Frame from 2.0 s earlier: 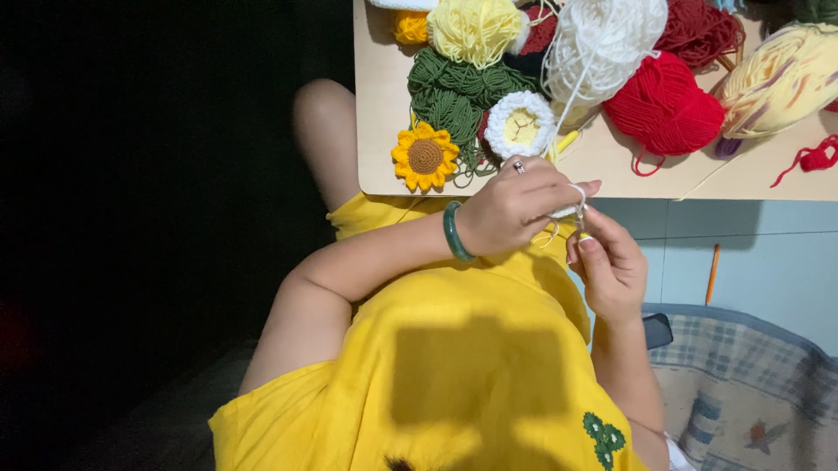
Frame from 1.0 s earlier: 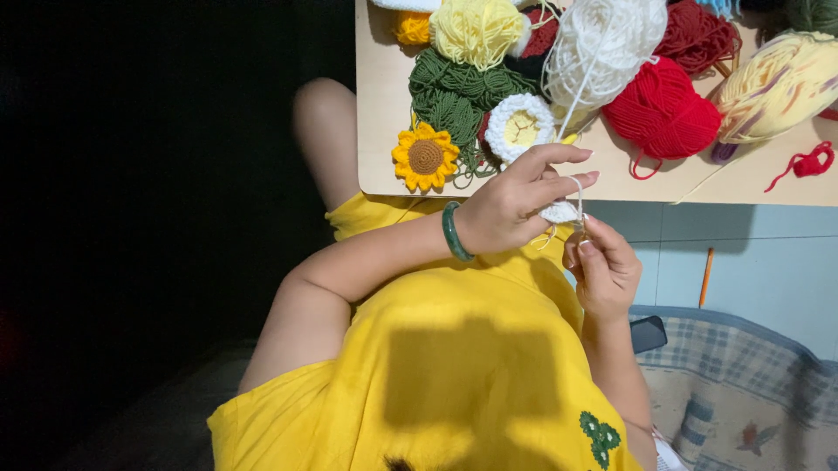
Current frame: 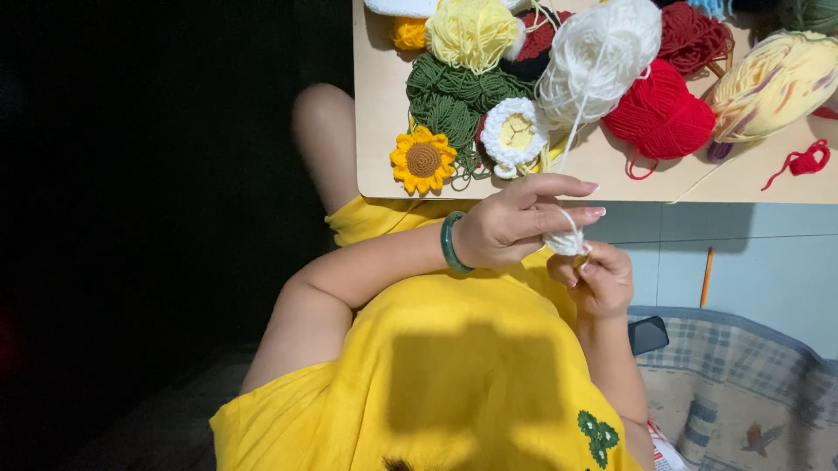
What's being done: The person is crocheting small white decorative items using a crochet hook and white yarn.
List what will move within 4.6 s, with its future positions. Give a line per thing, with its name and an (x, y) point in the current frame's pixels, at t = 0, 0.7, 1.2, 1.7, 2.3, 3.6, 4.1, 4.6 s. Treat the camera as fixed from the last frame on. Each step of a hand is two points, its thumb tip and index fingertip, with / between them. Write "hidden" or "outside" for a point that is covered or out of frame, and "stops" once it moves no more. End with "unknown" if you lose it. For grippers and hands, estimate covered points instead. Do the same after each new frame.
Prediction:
small white crochet piece: (564, 242) (562, 214) (567, 216) (573, 217) (566, 222) (553, 228) (557, 225) (559, 223)
yellow-handled crochet hook: (583, 263) (567, 247) (563, 248) (565, 249) (566, 251) (560, 253) (563, 247) (562, 245)
left hand: (567, 227)/(597, 218) (552, 208)/(583, 190) (547, 210)/(576, 197) (551, 221)/(582, 203) (539, 212)/(581, 203) (531, 221)/(562, 196) (541, 226)/(566, 195) (544, 225)/(566, 193)
right hand: (584, 265)/(592, 243) (571, 250)/(556, 236) (566, 250)/(554, 235) (568, 248)/(560, 234) (566, 252)/(562, 238) (548, 256)/(529, 241) (555, 250)/(537, 239) (555, 248)/(539, 239)

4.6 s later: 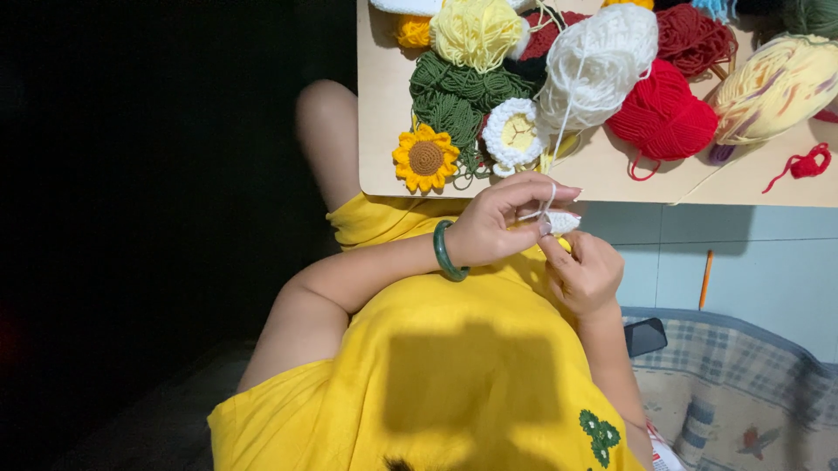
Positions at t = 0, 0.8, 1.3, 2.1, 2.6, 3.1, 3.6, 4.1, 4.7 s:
small white crochet piece: (562, 222) (558, 216) (557, 214) (565, 223) (563, 219) (558, 227) (546, 229) (535, 221) (547, 211)
yellow-handled crochet hook: (564, 245) (562, 243) (566, 242) (581, 252) (581, 244) (576, 243) (573, 249) (568, 248) (569, 234)
left hand: (546, 224)/(570, 192) (542, 209)/(563, 172) (545, 210)/(565, 176) (551, 227)/(575, 181) (557, 235)/(591, 195) (556, 223)/(575, 160) (547, 224)/(571, 163) (536, 217)/(569, 164) (557, 219)/(573, 159)
right hand: (557, 248)/(541, 238) (559, 247)/(535, 228) (560, 249)/(540, 231) (582, 258)/(579, 237) (592, 246)/(597, 215) (581, 245)/(584, 206) (573, 252)/(568, 224) (573, 252)/(554, 225) (576, 234)/(571, 200)

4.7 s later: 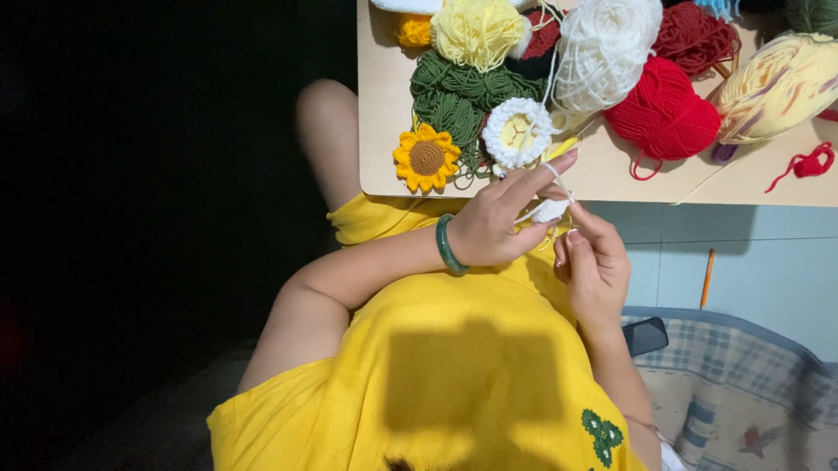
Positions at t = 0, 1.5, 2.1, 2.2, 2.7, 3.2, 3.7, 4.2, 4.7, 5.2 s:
small white crochet piece: (550, 211) (548, 200) (551, 220) (551, 223) (547, 211) (577, 201) (544, 126) (515, 49) (502, 51) (493, 53)
yellow-handled crochet hook: (572, 234) (577, 230) (597, 239) (587, 233) (568, 221) (601, 211) (574, 141) (556, 55) (550, 48) (552, 61)
left hand: (560, 219)/(577, 158) (544, 202)/(548, 138) (553, 212)/(590, 170) (561, 217)/(593, 187) (526, 234)/(545, 228) (516, 251)/(491, 234) (540, 102)/(529, 115) (500, 30)/(509, 42) (497, 26)/outside (481, 24)/outside
right hand: (579, 234)/(574, 200) (579, 230)/(578, 208) (562, 231)/(585, 198) (545, 228)/(568, 207) (559, 231)/(551, 219) (580, 206)/(584, 208) (598, 124)/(566, 120) (543, 43)/(526, 62) (536, 40)/(523, 50) (524, 56)/(518, 61)

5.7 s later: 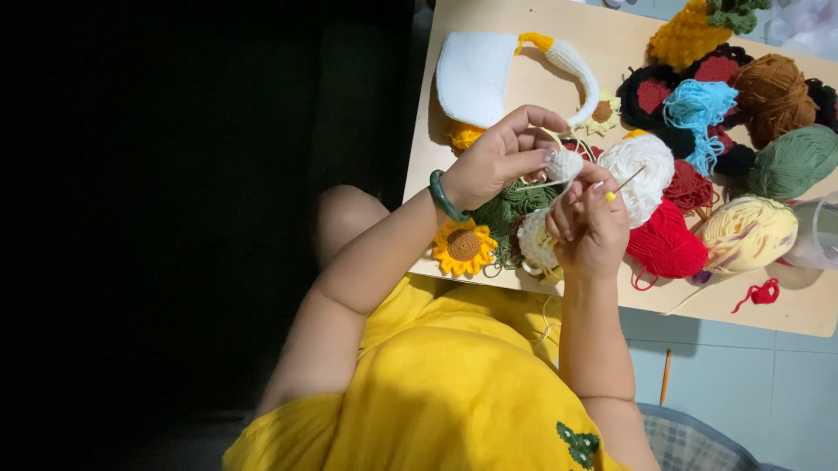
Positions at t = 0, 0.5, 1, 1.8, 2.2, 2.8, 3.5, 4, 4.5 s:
small white crochet piece: (564, 165) (565, 167) (571, 193) (564, 160) (559, 146) (551, 161) (542, 150) (554, 163) (583, 174)
yellow-handled crochet hook: (609, 198) (602, 197) (608, 198) (691, 305) hidden hidden hidden (702, 344) (625, 235)
left hand: (551, 155)/(563, 125) (547, 163)/(571, 148) (558, 195)/(585, 164) (556, 163)/(567, 134) (553, 151)/(562, 119) (537, 147)/(554, 139) (534, 156)/(544, 129) (542, 163)/(560, 135) (582, 197)/(610, 190)
right hand: (597, 186)/(579, 167) (582, 188)/(576, 181) (587, 183)/(581, 186) (661, 289)/(699, 300) (747, 458)/(715, 435) (725, 394)/(720, 382) (698, 374)/(704, 354) (688, 375)/(698, 348) (605, 217)/(603, 203)

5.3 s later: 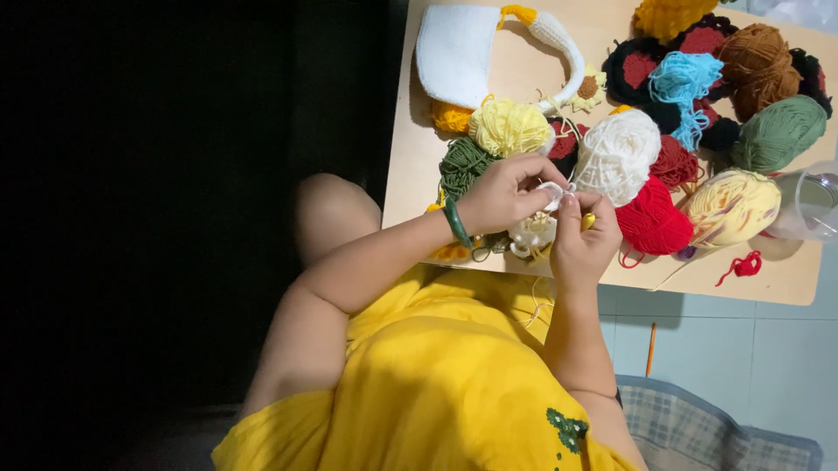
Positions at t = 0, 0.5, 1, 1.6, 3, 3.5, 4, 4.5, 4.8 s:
left hand: (554, 192)/(567, 183) (542, 188)/(575, 168) (553, 185)/(565, 175) (554, 175)/(564, 177) (543, 186)/(560, 161) (548, 187)/(561, 165) (558, 182)/(572, 169) (558, 185)/(571, 170) (554, 182)/(568, 155)
right hand: (576, 193)/(568, 198) (574, 196)/(569, 209) (576, 199)/(566, 211) (565, 200)/(558, 208) (565, 204)/(564, 201) (552, 208)/(549, 205) (557, 214)/(554, 209) (571, 204)/(569, 210) (571, 203)/(565, 207)

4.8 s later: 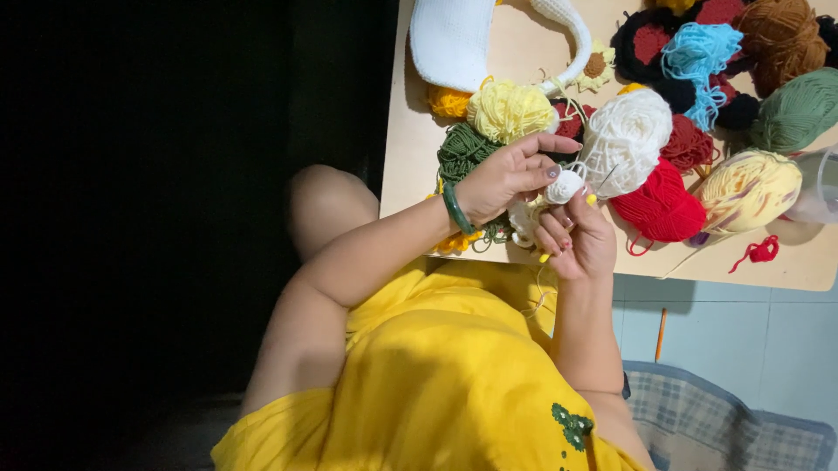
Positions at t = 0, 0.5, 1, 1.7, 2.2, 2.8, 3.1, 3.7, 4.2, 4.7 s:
small white crochet piece: (564, 186) (560, 189) (563, 191) (563, 186) (564, 189) (558, 197) (555, 197) (554, 193) (554, 193) (558, 202)
yellow-handled crochet hook: (591, 200) (594, 202) (594, 202) (599, 197) (602, 209) (596, 221) (591, 228) (592, 215) (593, 210) (591, 224)
left hand: (559, 171)/(574, 142) (556, 163)/(579, 131) (559, 171)/(589, 139) (559, 184)/(578, 135) (556, 180)/(574, 142) (541, 188)/(576, 152) (535, 189)/(574, 150) (537, 190)/(574, 152) (544, 182)/(570, 151) (545, 191)/(574, 152)
right hand: (578, 192)/(572, 196) (579, 194)/(571, 201) (581, 191)/(570, 198) (584, 186)/(574, 196) (578, 200)/(572, 200) (568, 213)/(562, 208) (563, 214)/(560, 206) (562, 209)/(556, 204) (565, 205)/(556, 200) (557, 210)/(560, 209)

